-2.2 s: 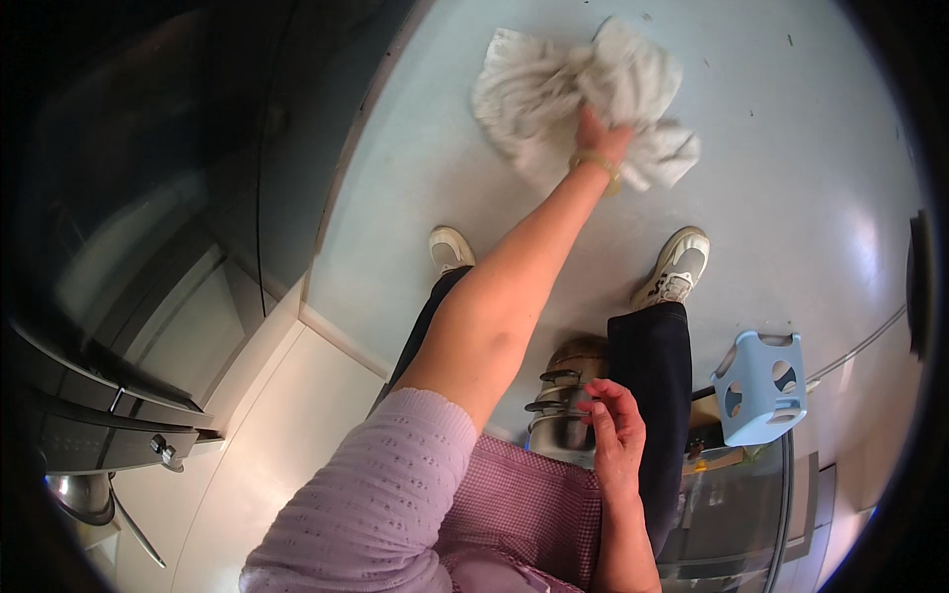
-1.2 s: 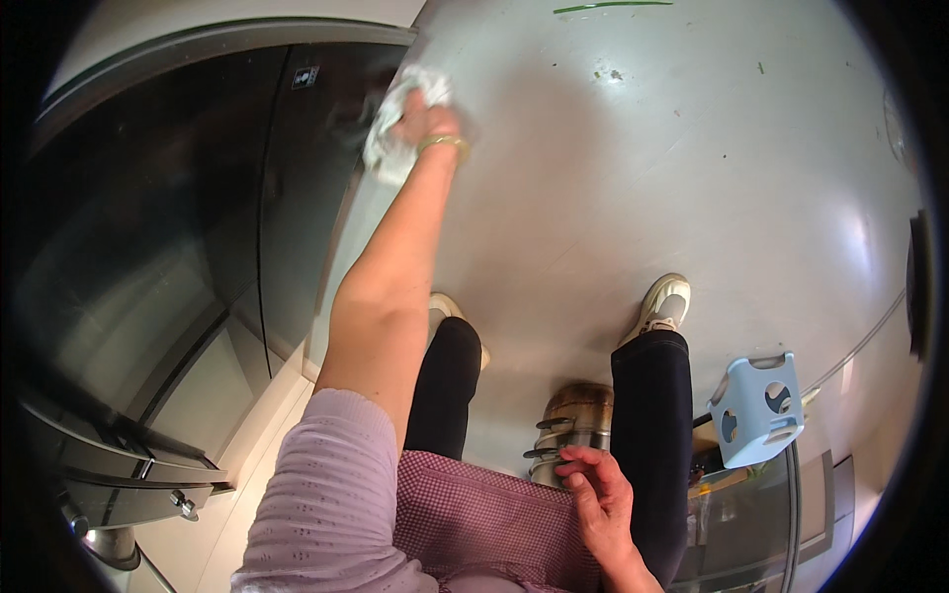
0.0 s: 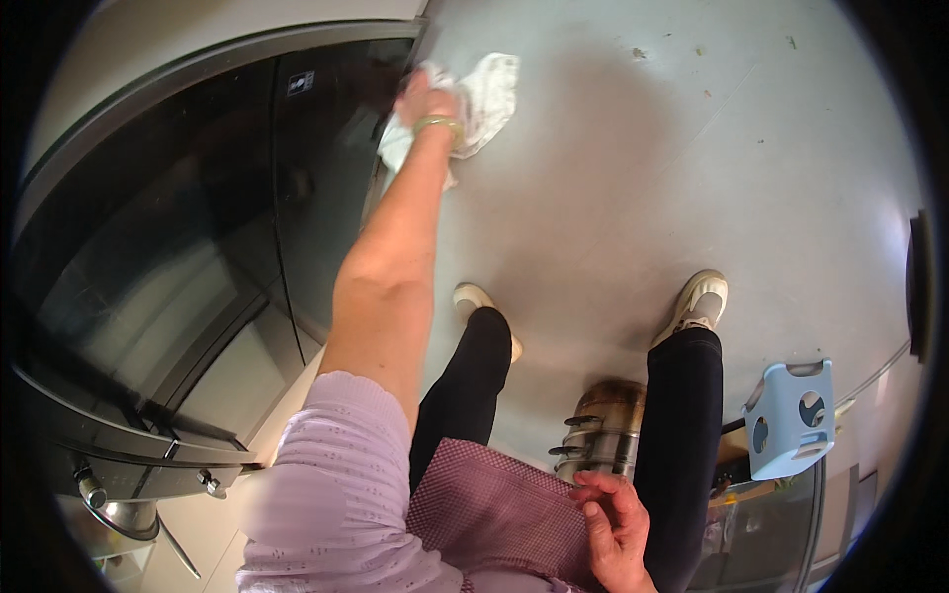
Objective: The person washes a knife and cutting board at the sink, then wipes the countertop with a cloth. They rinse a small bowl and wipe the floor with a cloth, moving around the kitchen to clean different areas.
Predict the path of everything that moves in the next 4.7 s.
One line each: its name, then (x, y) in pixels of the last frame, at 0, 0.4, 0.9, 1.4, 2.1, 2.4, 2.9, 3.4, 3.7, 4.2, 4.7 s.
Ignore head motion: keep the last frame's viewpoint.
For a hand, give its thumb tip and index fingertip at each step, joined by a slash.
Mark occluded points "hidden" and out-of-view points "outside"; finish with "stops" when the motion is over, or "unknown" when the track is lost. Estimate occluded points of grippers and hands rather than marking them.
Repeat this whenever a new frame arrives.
white cleaning cloth: (457, 113) (483, 122) (494, 53) (552, 93) (661, 67) (810, 242) (876, 297) (814, 170) (816, 168) (820, 85) hidden
left hand: (442, 90)/(427, 74) (417, 147)/(403, 137) (457, 62)/(449, 56) (526, 165)/(501, 142) (674, 97)/(626, 49) (817, 419)/(818, 336) (813, 379)/(806, 337) (827, 249)/(810, 226) (871, 304)/(866, 289) (864, 264)/(859, 257) (879, 272)/(874, 269)
right hand: (587, 505)/(588, 480) (567, 501)/(561, 479) (579, 506)/(581, 478) (564, 492)/(564, 470) (666, 413)/(675, 377) (848, 423)/(819, 331) (891, 345)/(883, 327) (846, 236)/(860, 247) (785, 177)/(829, 169) (845, 130)/(850, 100) unknown

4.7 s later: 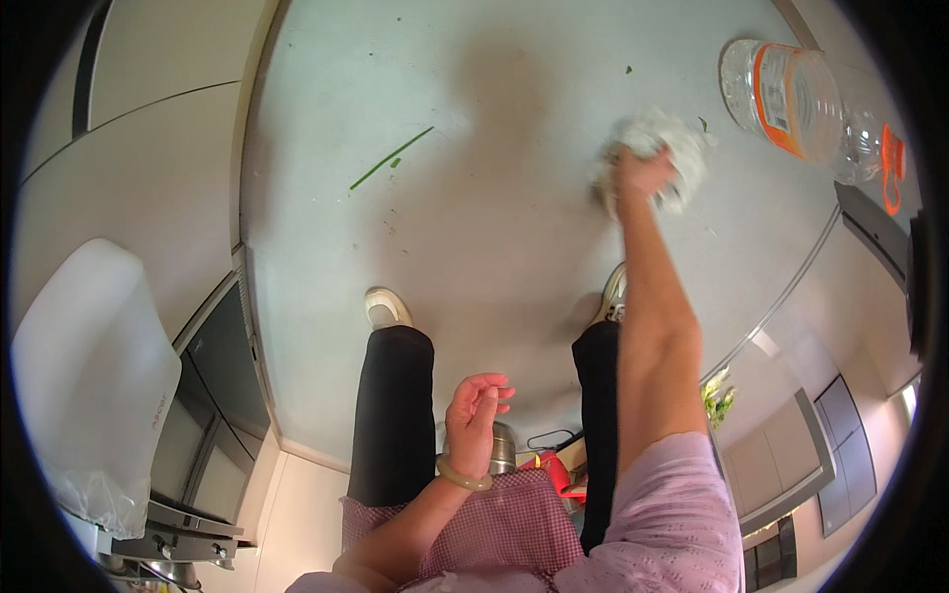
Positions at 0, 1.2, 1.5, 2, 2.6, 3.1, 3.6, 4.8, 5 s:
white cleaning cloth: (655, 163) (648, 38) (477, 14) (422, 62) (533, 249) (454, 186) (434, 228) (357, 211) (313, 239)
left hand: (492, 385)/(501, 377) (492, 383)/(501, 370) (498, 388)/(506, 376) (497, 398)/(506, 386) (447, 393)/(455, 377) (434, 399)/(438, 383) (398, 408)/(385, 384) (353, 401)/(340, 374) (343, 395)/(330, 369)
right hand: (625, 150)/(661, 146) (662, 36)/(667, 9) (468, 82)/(460, 74) (445, 61)/(436, 39) (537, 309)/(547, 291) (448, 192)/(455, 167) (386, 214)/(396, 201) (335, 251)/(318, 230) (292, 276)/(275, 267)

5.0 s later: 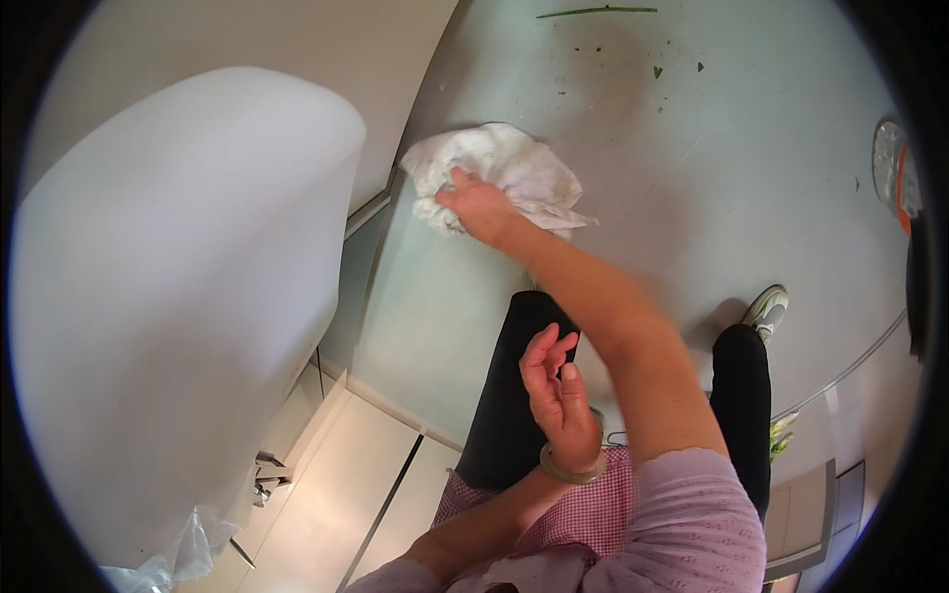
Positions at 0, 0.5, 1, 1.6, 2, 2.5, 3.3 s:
white cleaning cloth: (497, 175) (500, 81) (537, 196) (516, 225) (501, 86) (630, 198) (700, 238)
left hand: (566, 367)/(551, 333) (548, 352)/(530, 318) (581, 358)/(568, 324) (597, 371)/(581, 336) (573, 370)/(559, 335) (624, 370)/(612, 334) (675, 282)/(664, 257)
right hand: (462, 210)/(442, 195) (515, 69)/(523, 44) (570, 176)/(558, 163) (515, 230)/(503, 221) (537, 87)/(529, 63) (663, 159)/(662, 133) (784, 390)/(807, 344)

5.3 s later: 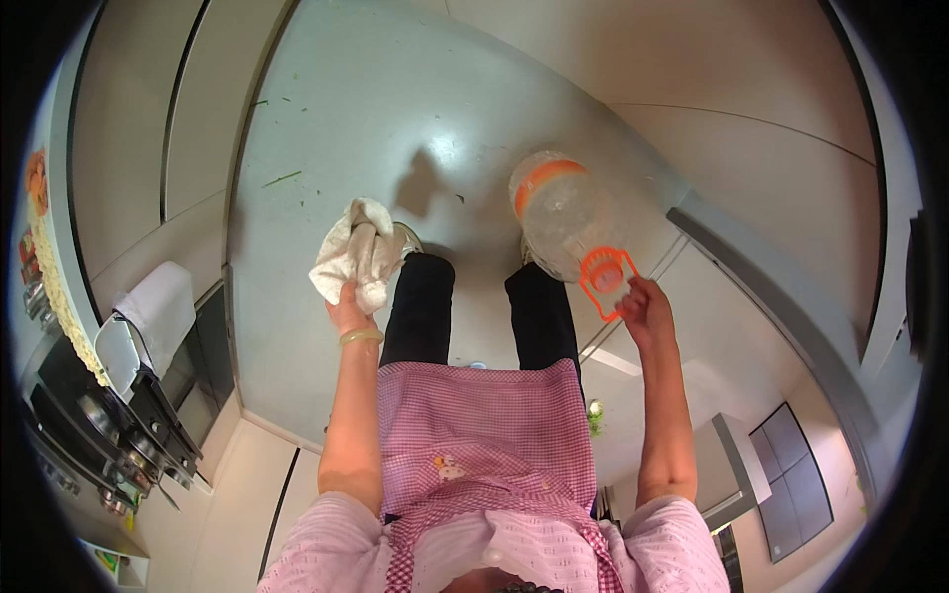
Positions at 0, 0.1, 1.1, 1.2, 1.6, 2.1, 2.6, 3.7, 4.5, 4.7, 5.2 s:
white cleaning cloth: (357, 255) (370, 253) (537, 249) (547, 236) (674, 209) (646, 179) (403, 148) (374, 150) (442, 53) (387, 90) (378, 6)
clear plastic jug with orange handle: (566, 222) (581, 235) (626, 287) stops
left hand: (352, 279)/(335, 273) (365, 276)/(345, 269) (533, 294)/(519, 257) (559, 293)/(542, 248) (542, 295)/(541, 282) (508, 285)/(509, 275) (489, 243)/(484, 231) (365, 229)/(359, 223) (363, 212)/(362, 205) (370, 205)/(368, 198) (342, 218)/(346, 212)
right hand: (631, 274)/(630, 279) (646, 296)/(644, 300) (555, 260)/(544, 250) (567, 245)/(560, 236) (677, 213)/(690, 216) (631, 165)/(654, 160) (430, 153)/(416, 135) (393, 137)/(401, 108) (422, 52)/(440, 23) (383, 75)/(373, 57) (369, 8)/outside

